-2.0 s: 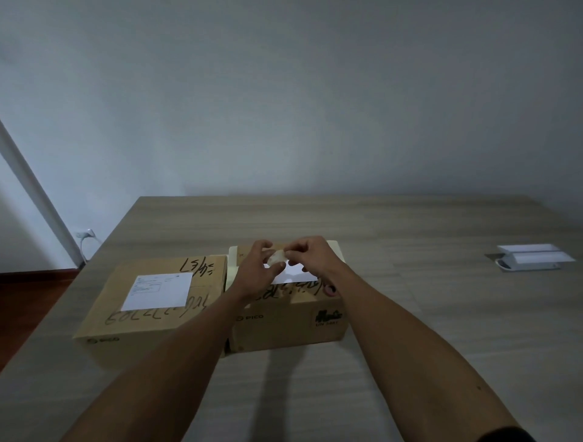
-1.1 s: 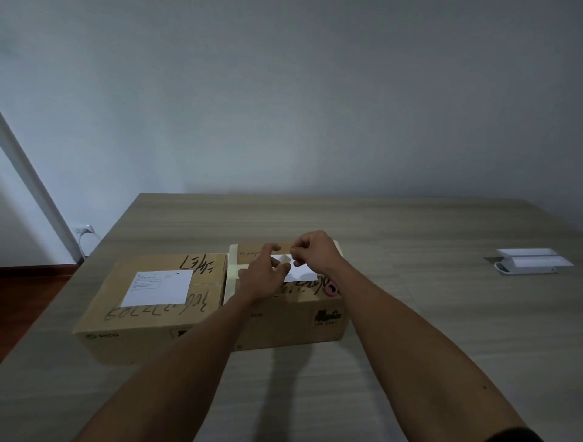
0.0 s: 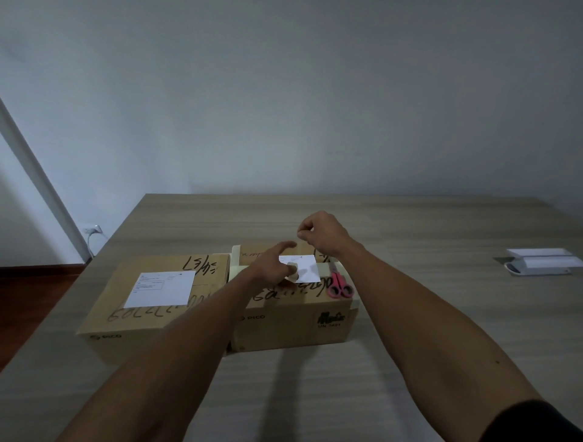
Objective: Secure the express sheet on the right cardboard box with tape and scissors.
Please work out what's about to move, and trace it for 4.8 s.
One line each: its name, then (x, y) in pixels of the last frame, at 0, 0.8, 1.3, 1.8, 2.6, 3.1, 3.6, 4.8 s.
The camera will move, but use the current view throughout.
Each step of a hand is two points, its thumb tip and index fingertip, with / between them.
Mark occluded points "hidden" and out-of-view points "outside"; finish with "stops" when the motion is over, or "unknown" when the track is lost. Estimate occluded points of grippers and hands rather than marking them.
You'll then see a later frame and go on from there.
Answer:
small roll of clear tape: (291, 272) (298, 278) (299, 286) (294, 286) (276, 257) (287, 267) hidden hidden
pink-handled scissors: (337, 282) (337, 282) (336, 279) (338, 269) (318, 262) (324, 266) (343, 267) (342, 287)
short strip of clear tape: hidden hidden hidden hidden (279, 230) (298, 240) hidden hidden
left hand: (292, 271)/(295, 247) (302, 282)/(306, 246) (302, 289)/(301, 252) (295, 285)/(296, 250) (279, 262)/(281, 226) (292, 276)/(300, 242) (264, 279)/(272, 243) (300, 257)/(302, 217)
right hand: (298, 234)/(297, 238) (306, 237)/(309, 231) (333, 290)/(346, 282) (341, 289)/(351, 274) (326, 280)/(331, 280) (333, 281)/(336, 281) (338, 277)/(351, 275) (310, 241)/(303, 224)

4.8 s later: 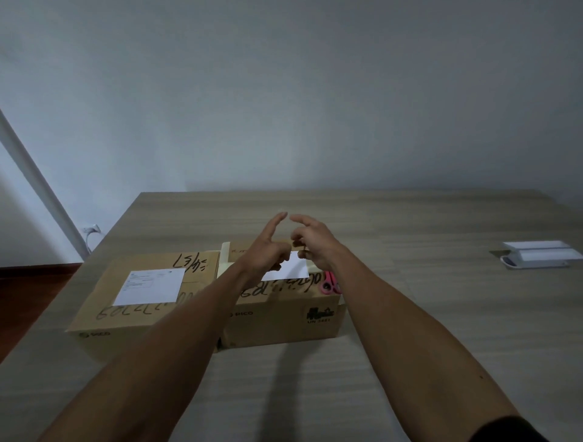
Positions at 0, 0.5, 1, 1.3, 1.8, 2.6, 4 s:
short strip of clear tape: hidden (290, 229) (288, 227) (289, 228) (282, 228) (278, 229) (282, 237)
left hand: (285, 253)/(287, 213) (286, 254)/(296, 223) (284, 255)/(294, 226) (285, 254)/(293, 228) (281, 241)/(285, 231) (274, 234)/(275, 233) (258, 249)/(259, 251)
right hand: (296, 237)/(289, 220) (289, 238)/(281, 232) (287, 231)/(287, 228) (288, 233)/(290, 228) (283, 234)/(283, 224) (281, 229)/(280, 228) (293, 240)/(291, 243)

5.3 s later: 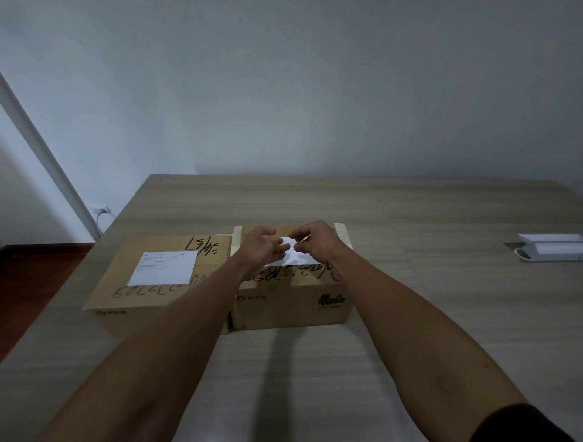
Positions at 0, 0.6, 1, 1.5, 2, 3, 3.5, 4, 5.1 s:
small roll of clear tape: hidden (247, 270) (263, 254) (280, 226) (287, 221) (295, 243) (305, 252) (310, 254) (299, 255)
pink-handled scissors: (336, 274) (336, 274) (336, 274) (336, 274) (336, 274) (336, 274) (336, 274) (336, 274) (345, 254)
short strip of clear tape: (291, 241) (277, 304) (267, 350) stops
left hand: (280, 243)/(274, 236) (257, 286)/(243, 260) (264, 265)/(258, 237) (277, 235)/(273, 210) (284, 229)/(281, 214) (299, 236)/(291, 233) (313, 242)/(305, 224) (319, 247)/(315, 218) (305, 251)/(296, 221)
right hand: (298, 247)/(293, 237) (293, 301)/(293, 297) (292, 259)/(287, 251) (295, 234)/(294, 209) (299, 218)/(300, 205) (314, 214)/(309, 204) (312, 211)/(310, 201) (312, 215)/(313, 199) (348, 265)/(356, 258)

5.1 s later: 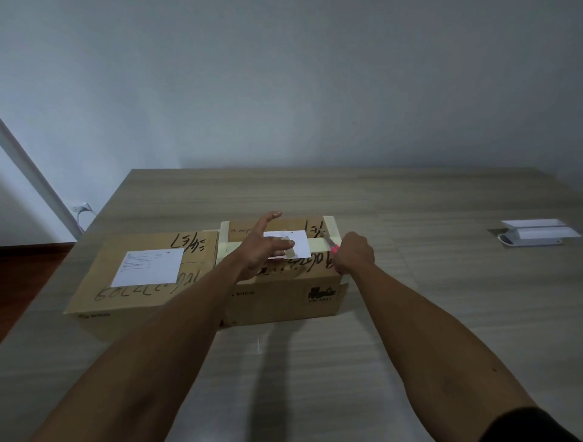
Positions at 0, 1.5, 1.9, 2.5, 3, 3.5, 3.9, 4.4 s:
small roll of clear tape: (287, 250) (273, 243) hidden hidden hidden hidden hidden hidden
pink-handled scissors: (334, 248) (312, 235) (325, 242) (333, 261) stops
short strip of clear tape: hidden (278, 216) (279, 210) (281, 201) (282, 193) (286, 195) (290, 203) (295, 214)
left hand: (293, 246)/(283, 215) (279, 243)/(285, 211) (256, 258)/(257, 214) (252, 252)/(254, 212) (276, 227)/(282, 185) (283, 226)/(287, 185) (278, 225)/(263, 205) (292, 212)/(288, 214)
right hand: (337, 258)/(345, 250) (322, 248)/(328, 247) (322, 252)/(338, 247) (327, 262)/(334, 259) (292, 195)/(289, 205) (287, 206)/(289, 207) (294, 213)/(297, 218) (299, 222)/(306, 225)

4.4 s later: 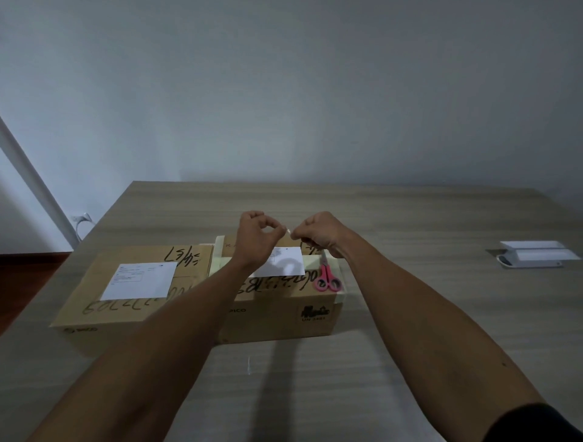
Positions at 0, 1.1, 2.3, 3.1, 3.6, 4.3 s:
small roll of clear tape: hidden (223, 279) (223, 279) (223, 279) (225, 276) (297, 301)
pink-handled scissors: (325, 275) (325, 275) (325, 275) (325, 275) (323, 283) (348, 309)
short strip of clear tape: (289, 231) (300, 273) (301, 276) hidden hidden hidden
left hand: (286, 228)/(281, 230) (291, 270)/(291, 271) (296, 272)/(277, 273) (262, 265)/(256, 264) (231, 278)/(219, 268) (306, 311)/(296, 288)
right hand: (292, 239)/(300, 242) (308, 271)/(318, 269) (303, 276)/(314, 258) (318, 256)/(323, 253) (321, 268)/(327, 268) (346, 300)/(356, 307)

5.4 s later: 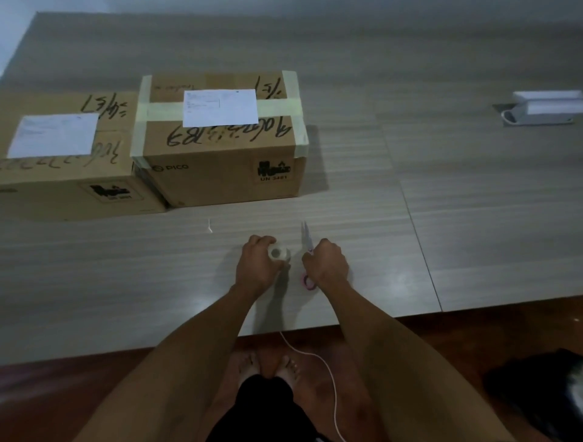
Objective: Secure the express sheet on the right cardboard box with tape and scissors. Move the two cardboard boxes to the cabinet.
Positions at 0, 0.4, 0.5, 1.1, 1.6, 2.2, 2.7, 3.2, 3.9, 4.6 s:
left hand: (285, 265)/(274, 243) (291, 267)/(273, 241) (284, 249)/(265, 229) (177, 152)/(144, 139) (158, 133)/(141, 137) (134, 80)/(130, 85) outside unknown
right hand: (310, 252)/(317, 255) (309, 243)/(321, 247) (307, 229)/(318, 230) (281, 137)/(307, 128) (281, 125)/(296, 125) (307, 74)/(315, 86) (299, 4)/(309, 30) outside unknown

